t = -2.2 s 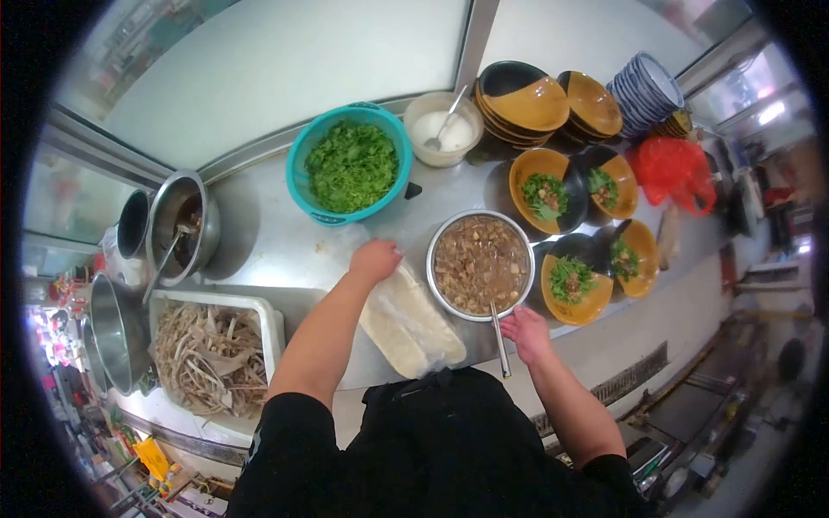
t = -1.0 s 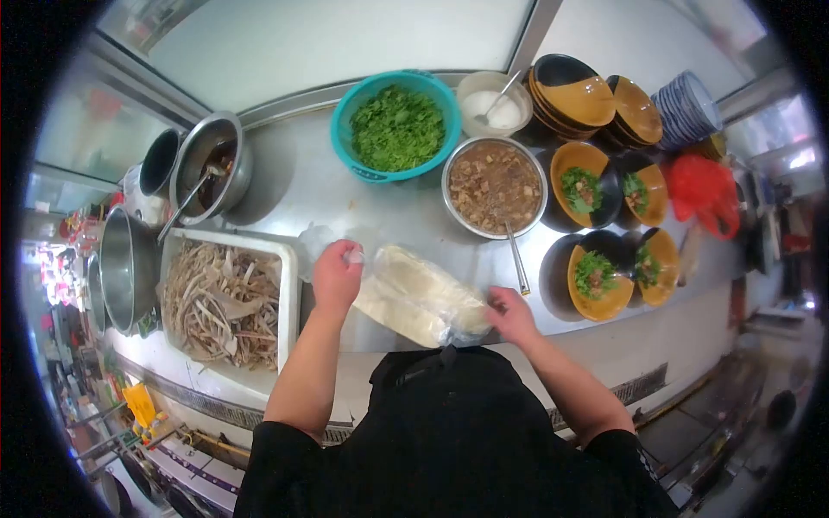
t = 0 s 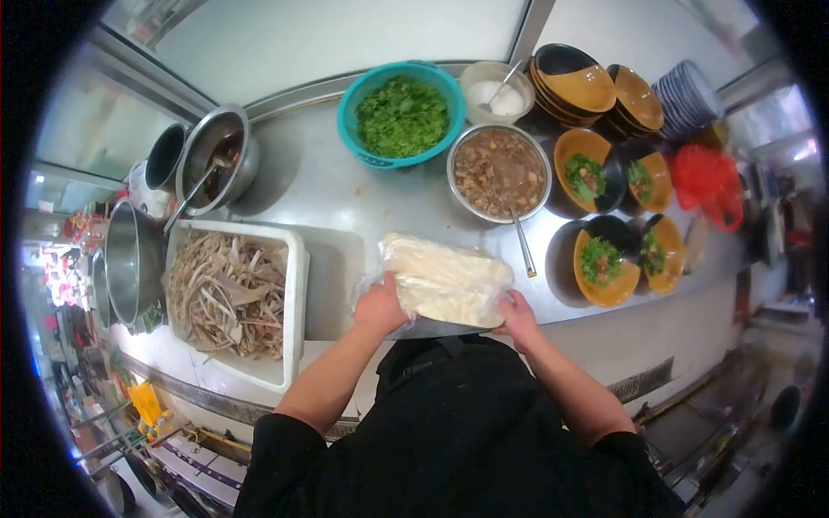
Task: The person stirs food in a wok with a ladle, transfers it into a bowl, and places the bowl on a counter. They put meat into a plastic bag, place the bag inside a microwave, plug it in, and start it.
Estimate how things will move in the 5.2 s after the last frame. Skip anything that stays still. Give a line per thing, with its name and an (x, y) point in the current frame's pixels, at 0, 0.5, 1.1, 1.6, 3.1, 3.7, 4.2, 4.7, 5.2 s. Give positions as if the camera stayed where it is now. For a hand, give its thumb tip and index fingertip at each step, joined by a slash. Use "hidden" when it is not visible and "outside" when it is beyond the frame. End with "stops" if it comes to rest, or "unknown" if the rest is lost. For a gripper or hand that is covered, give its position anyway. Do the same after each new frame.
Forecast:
clear plastic wrap: (368, 291) (380, 264) (395, 334) outside (184, 479) (145, 393) (111, 346) (116, 355) hidden
left hand: (414, 313)/(390, 275) (398, 296)/(395, 282) (384, 328)/(386, 314) (488, 511)/(498, 508) (197, 474)/(196, 471) (185, 449)/(187, 449) (170, 437)/(175, 439) (174, 430)/(179, 432) (197, 412)/(202, 413)
right hand: (502, 300)/(509, 290) (522, 322)/(528, 311) (510, 423)/(523, 413) (498, 513)/(500, 499) (185, 475)/(183, 477) (145, 386)/(147, 381) (109, 341)/(115, 335) (153, 389)/(155, 385) (160, 391)/(158, 387)

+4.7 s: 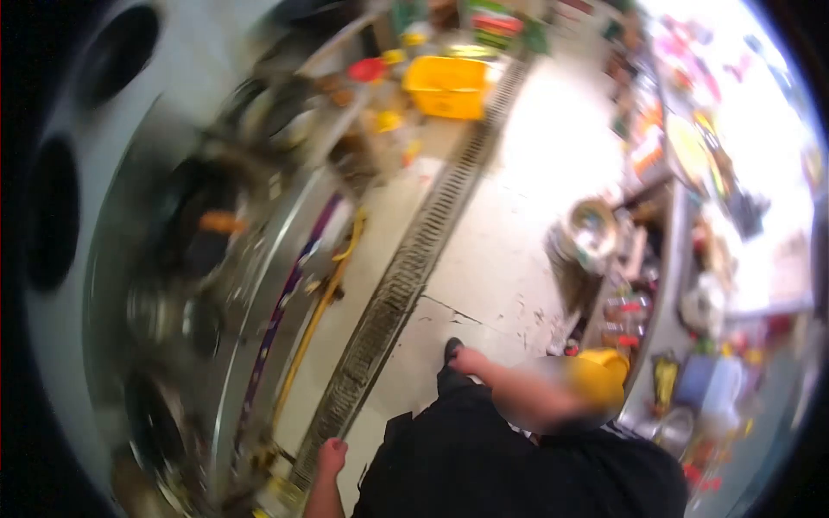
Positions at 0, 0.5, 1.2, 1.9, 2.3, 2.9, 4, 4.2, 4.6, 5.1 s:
left hand: (347, 445)/(341, 441) (373, 512)/(369, 506) outside outside outside outside outside unknown
right hand: (452, 362)/(458, 355) (438, 382)/(449, 384) (299, 450)/(298, 444) (250, 509)/(250, 506) outside outside outside outside outside outside

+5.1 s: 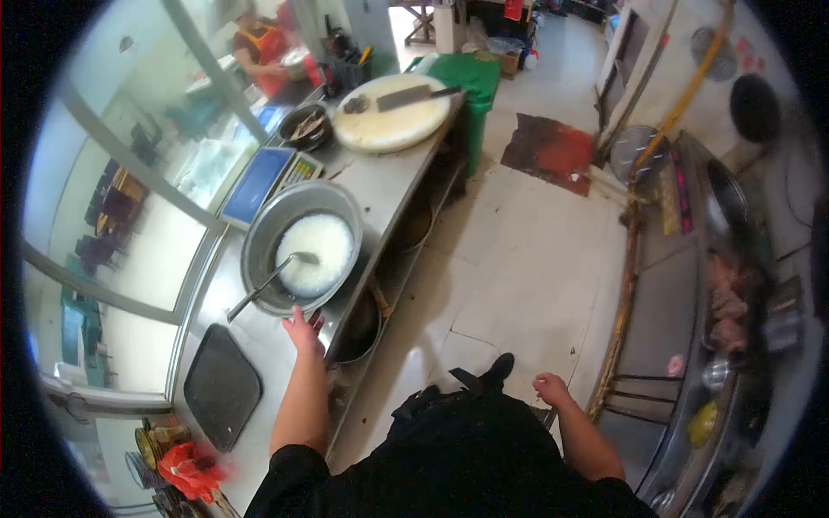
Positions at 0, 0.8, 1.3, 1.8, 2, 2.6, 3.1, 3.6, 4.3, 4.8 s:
left hand: (296, 308)/(286, 311) (474, 264)/(473, 261) (589, 240)/(584, 239) (607, 272)/(601, 269) (633, 276)/(629, 273) (652, 235)/(648, 232) (642, 245)/(638, 241) (650, 249)/(646, 245) (702, 255)/(708, 247) (718, 274)/(728, 269)
right hand: (535, 384)/(537, 382) (592, 381)/(591, 385) (596, 399)/(595, 402) (639, 406)/(638, 409) (650, 402)/(646, 404) (717, 325)/(722, 329) (721, 324)/(724, 327) (726, 326)/(729, 329) (728, 324)/(731, 329) (724, 333)/(727, 340)

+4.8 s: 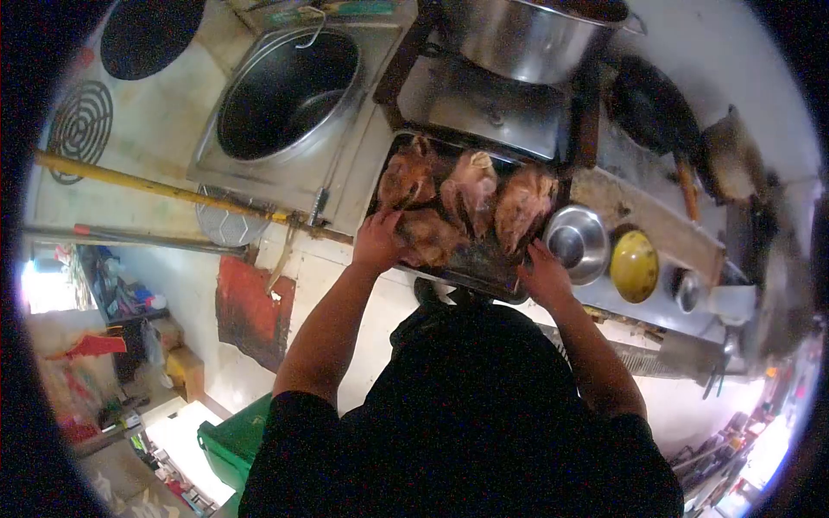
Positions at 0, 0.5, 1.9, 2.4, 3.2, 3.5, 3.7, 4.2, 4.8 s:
left hand: (409, 251)/(400, 210) (420, 250)/(438, 220) (424, 251)/(434, 217) (429, 255)/(432, 217) (441, 256)/(435, 215) (434, 251)/(433, 210) (435, 254)/(432, 208) (434, 253)/(409, 206) (396, 241)/(399, 213)
right hand: (522, 269)/(532, 244) (527, 276)/(539, 254) (537, 287)/(547, 265) (546, 290)/(556, 271) (548, 291)/(558, 271) (548, 286)/(560, 264) stops

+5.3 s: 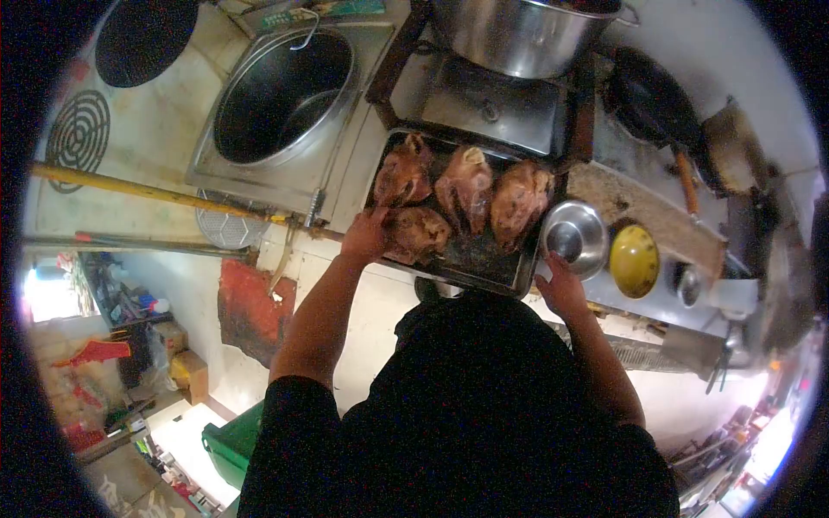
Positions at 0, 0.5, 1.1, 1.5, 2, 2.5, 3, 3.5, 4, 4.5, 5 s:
cooked sheep head: (411, 233) (412, 232) (391, 228) stops
left hand: (393, 243)/(388, 207) (401, 249)/(379, 210) (354, 293)/(343, 287) (358, 432)/(355, 434) (335, 460)/(338, 461) (323, 454)/(331, 455) (320, 445)/(332, 446) (302, 442)/(305, 440) (264, 416)/(266, 410) (259, 428)/(267, 424) (240, 451)/(250, 450)
right hand: (538, 279)/(548, 255) (540, 283)/(552, 261) (506, 283)/(507, 259) (394, 333)/(382, 315) (280, 385)/(269, 375) (209, 398)/(208, 394) (201, 442)/(200, 439) (185, 516)/(185, 515) outside outside outside

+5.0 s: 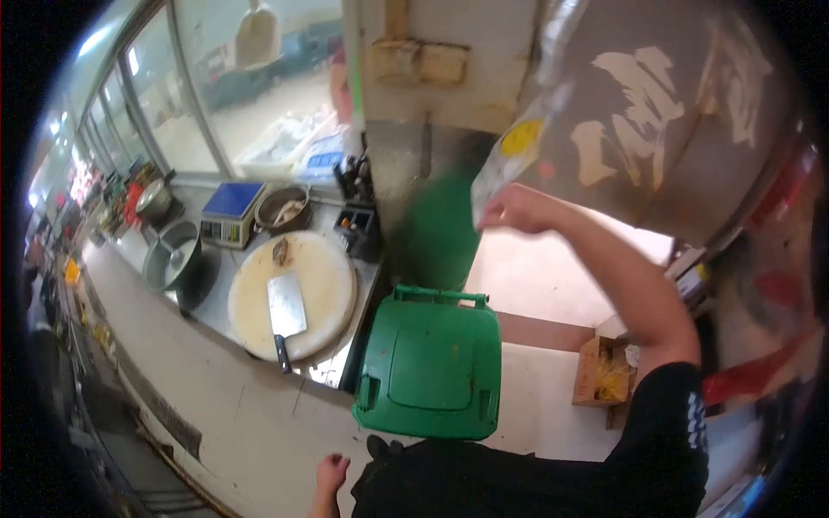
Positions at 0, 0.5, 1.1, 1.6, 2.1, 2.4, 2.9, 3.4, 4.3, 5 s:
smiley-face plastic bag: (521, 140) (343, 349) (291, 435) (215, 478) (161, 488) (165, 513) hidden hidden hidden hidden
left hand: (349, 461)/(339, 458) (344, 394)/(351, 387) (281, 472)/(288, 466) (212, 498)/(217, 496) (181, 502)/(182, 498) outside unknown
right hand: (483, 224)/(492, 222) (407, 422)/(396, 400) (330, 410)/(329, 384) (239, 453)/(247, 458) (179, 500)/(185, 500) (179, 500)/(179, 495) (130, 491)/(135, 495) unknown

